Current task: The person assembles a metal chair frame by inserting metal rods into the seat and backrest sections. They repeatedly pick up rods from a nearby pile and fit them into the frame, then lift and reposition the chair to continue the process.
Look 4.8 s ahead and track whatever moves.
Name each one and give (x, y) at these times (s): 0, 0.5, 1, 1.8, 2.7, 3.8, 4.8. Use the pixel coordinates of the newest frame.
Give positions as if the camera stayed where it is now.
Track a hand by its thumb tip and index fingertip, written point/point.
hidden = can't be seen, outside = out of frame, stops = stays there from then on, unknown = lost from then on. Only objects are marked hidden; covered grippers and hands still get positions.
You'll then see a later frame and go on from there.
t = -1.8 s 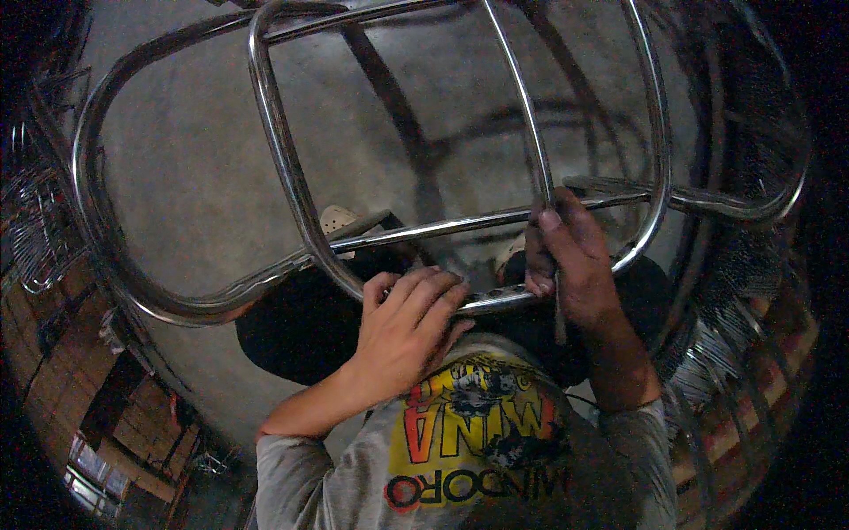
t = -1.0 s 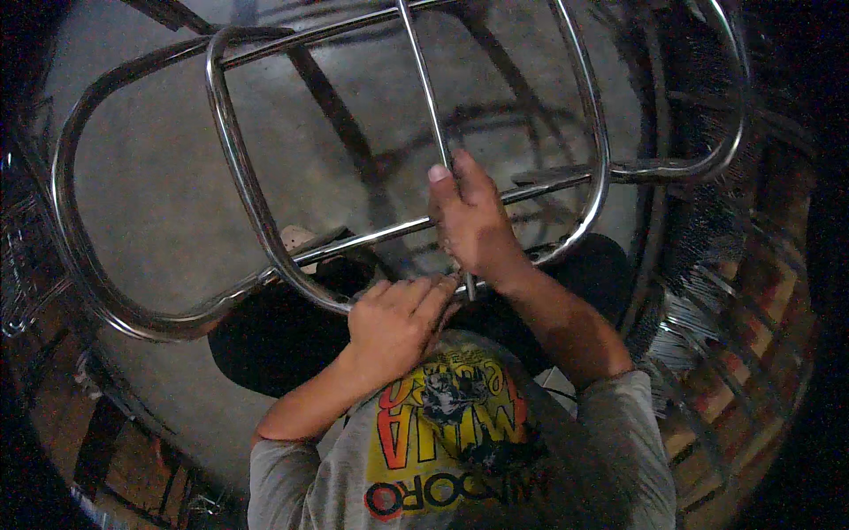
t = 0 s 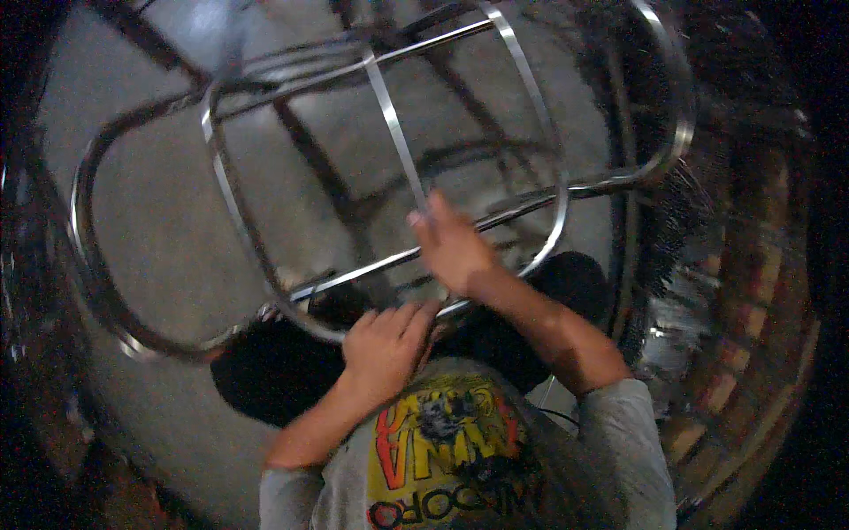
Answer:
chrome tubular chair frame: (378, 152) (362, 70) (315, 79) (344, 43) (369, 69) (369, 69) (377, 156)
thin bent steel rod: (375, 73) (357, 55) stops
thin bent steel rod: hidden hidden (667, 89) (782, 141) (418, 138) (390, 49) (382, 62)
left hand: (428, 333)/(430, 305) (400, 327)/(401, 304) (345, 339)/(344, 327) (404, 310)/(403, 289) outside/(427, 23) outside (458, 322)/(429, 313)
right hand: (407, 219)/(417, 212) (716, 123)/(719, 124) (689, 74)/(694, 64) unknown

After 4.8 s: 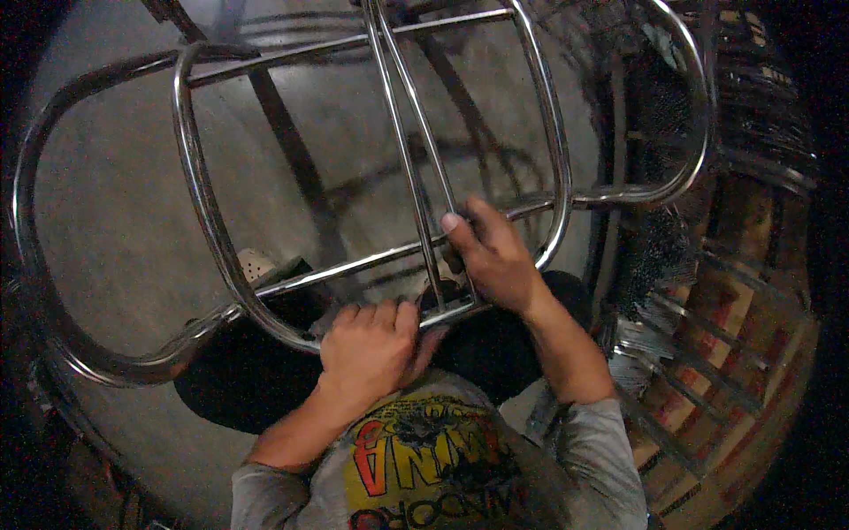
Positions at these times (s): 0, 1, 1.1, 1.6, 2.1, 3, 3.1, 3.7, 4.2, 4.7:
chrome tubular chair frame: (365, 139) (365, 59) (371, 48) (371, 21) (339, 29) (355, 53) stops
thin bent steel rod: (389, 37) (371, 32) stops
thin bent steel rod: hidden hidden hidden hidden hidden (785, 377) (642, 368) (335, 185) (342, 121) (322, 63)
left hand: (433, 332)/(403, 319) (429, 318)/(393, 305) (424, 314)/(388, 302) (391, 306)/(363, 304) (373, 328)/(362, 303) unknown
right hand: (444, 217)/(455, 218) (429, 234)/(446, 214) (421, 238)/(435, 214) (720, 133)/(713, 134) (697, 77)/(702, 80) (712, 449)/(723, 439) (702, 419)/(710, 403) (549, 363)/(525, 334) (514, 342)/(499, 310) (373, 293)/(374, 267)

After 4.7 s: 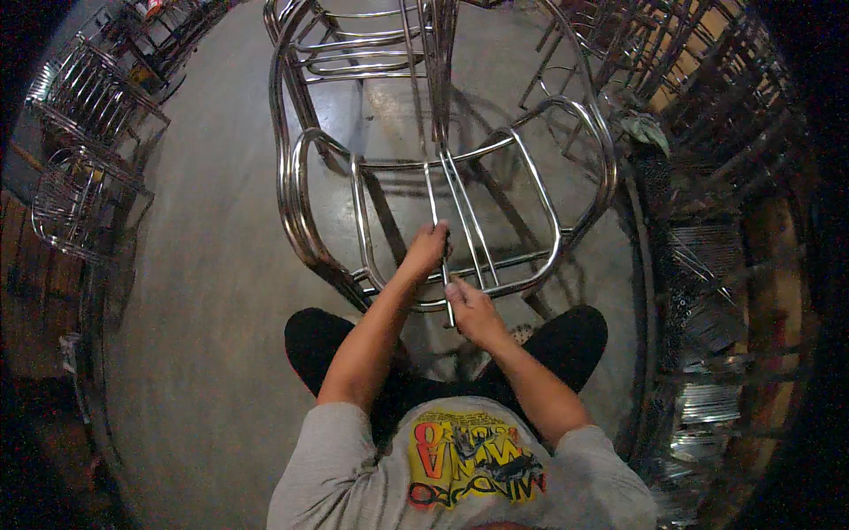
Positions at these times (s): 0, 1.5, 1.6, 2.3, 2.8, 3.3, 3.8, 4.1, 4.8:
chrome tubular chair frame: (444, 159) (457, 178) (456, 177) (448, 204) (451, 198) (437, 166) (437, 165) (437, 167) (444, 161)
left hand: (446, 221)/(444, 237) (451, 225)/(444, 241) (450, 226)/(444, 242) (455, 231)/(447, 242) (456, 235)/(444, 244) (450, 228)/(443, 235) (458, 235)/(451, 237) (436, 274)/(432, 253) (430, 297)/(416, 300)
right hand: (447, 290)/(450, 289) (439, 324)/(442, 312) (439, 326)/(443, 314) (439, 346)/(443, 333) (439, 334)/(444, 328) (453, 307)/(451, 302) (478, 285)/(466, 289) (451, 281)/(449, 288) (670, 227)/(669, 215)

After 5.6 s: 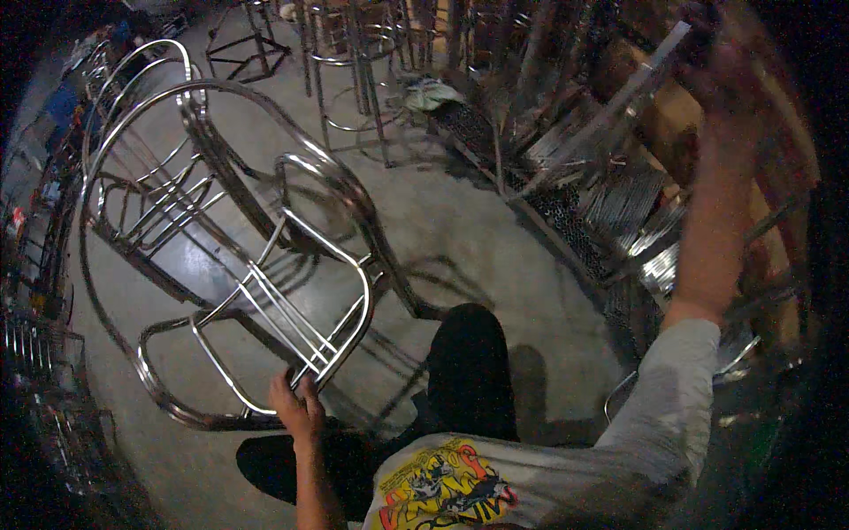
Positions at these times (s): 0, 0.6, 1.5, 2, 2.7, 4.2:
chrome tubular chair frame: (245, 265) (232, 279) (232, 279) (232, 279) (243, 294) (269, 300)
thin bent steel rod: (507, 196) (320, 316) (275, 268) (263, 263) (269, 237) (259, 268)
left hand: (304, 379)/(290, 369) (234, 240)/(255, 243) (224, 215)/(234, 217) (240, 255)/(224, 258) (323, 372)/(323, 387) (334, 382)/(328, 397)
right hand: (694, 12)/(675, 6) (540, 303)/(532, 293) (398, 295)/(404, 297) (362, 322)/(370, 314) (338, 312)/(344, 316) (324, 313)/(342, 303)

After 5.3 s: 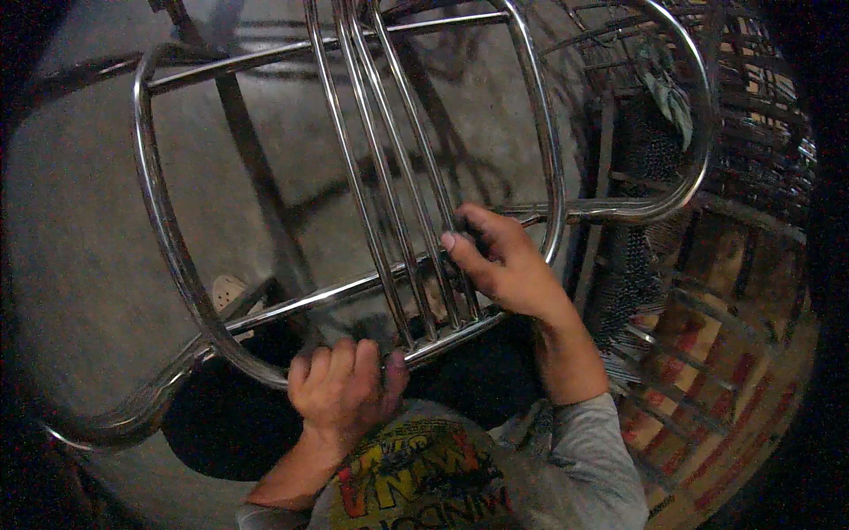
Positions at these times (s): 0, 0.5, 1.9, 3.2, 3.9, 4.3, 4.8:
chrome tubular chair frame: (345, 146) (356, 62) (386, 16) (356, 19) stops
thin bent steel rod: (379, 26) (397, 35) (396, 19) stops
thin bent steel rod: hidden hidden (712, 232) (263, 357) (288, 120) (289, 64) (262, 98)
left hand: (390, 354)/(365, 365) (372, 322)/(351, 336) (339, 306)/(321, 319) (267, 2)/(247, 27) outside (332, 117)/(325, 147) (317, 99)/(315, 135)
right hand: (448, 241)/(456, 216) (420, 242)/(432, 206) (763, 288)/(765, 287) (497, 416)/(473, 385) (448, 338)/(434, 307) (326, 283)/(332, 246) (332, 332)/(349, 268)

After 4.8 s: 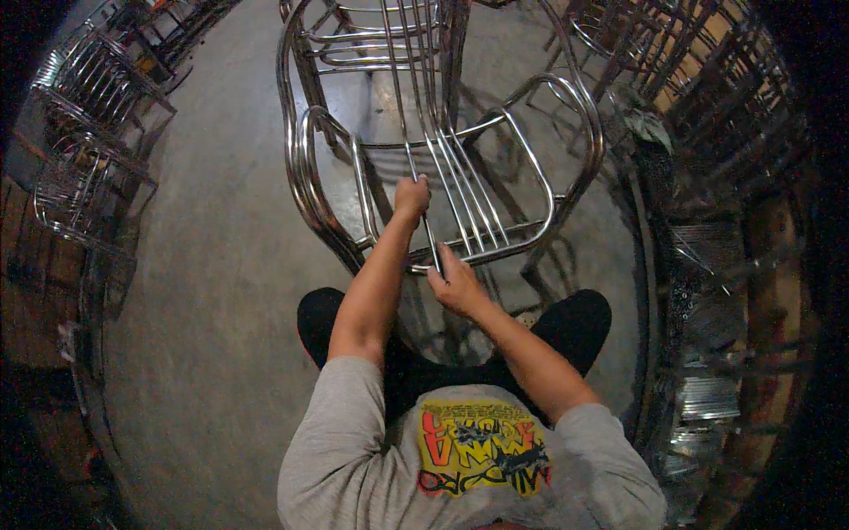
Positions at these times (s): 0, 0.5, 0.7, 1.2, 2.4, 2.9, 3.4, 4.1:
thin bent steel rod: (409, 152) (422, 142) (426, 145) (414, 142) stops
thin bent steel rod: hidden hidden hidden hidden hidden (666, 305) (643, 301) (526, 279)
left hand: (426, 174)/(427, 194) (436, 198)/(423, 201) (436, 199)/(428, 203) (432, 183)/(427, 189) (429, 239)/(412, 210) (434, 242)/(426, 225) (438, 238)/(426, 223) (489, 159)/(528, 163)
right hand: (430, 266)/(442, 238) (435, 277)/(449, 248) (484, 252)/(466, 257) (467, 249)/(452, 250) (584, 282)/(582, 266) (665, 336)/(675, 338) (794, 336)/(799, 339) (747, 355)/(757, 318)

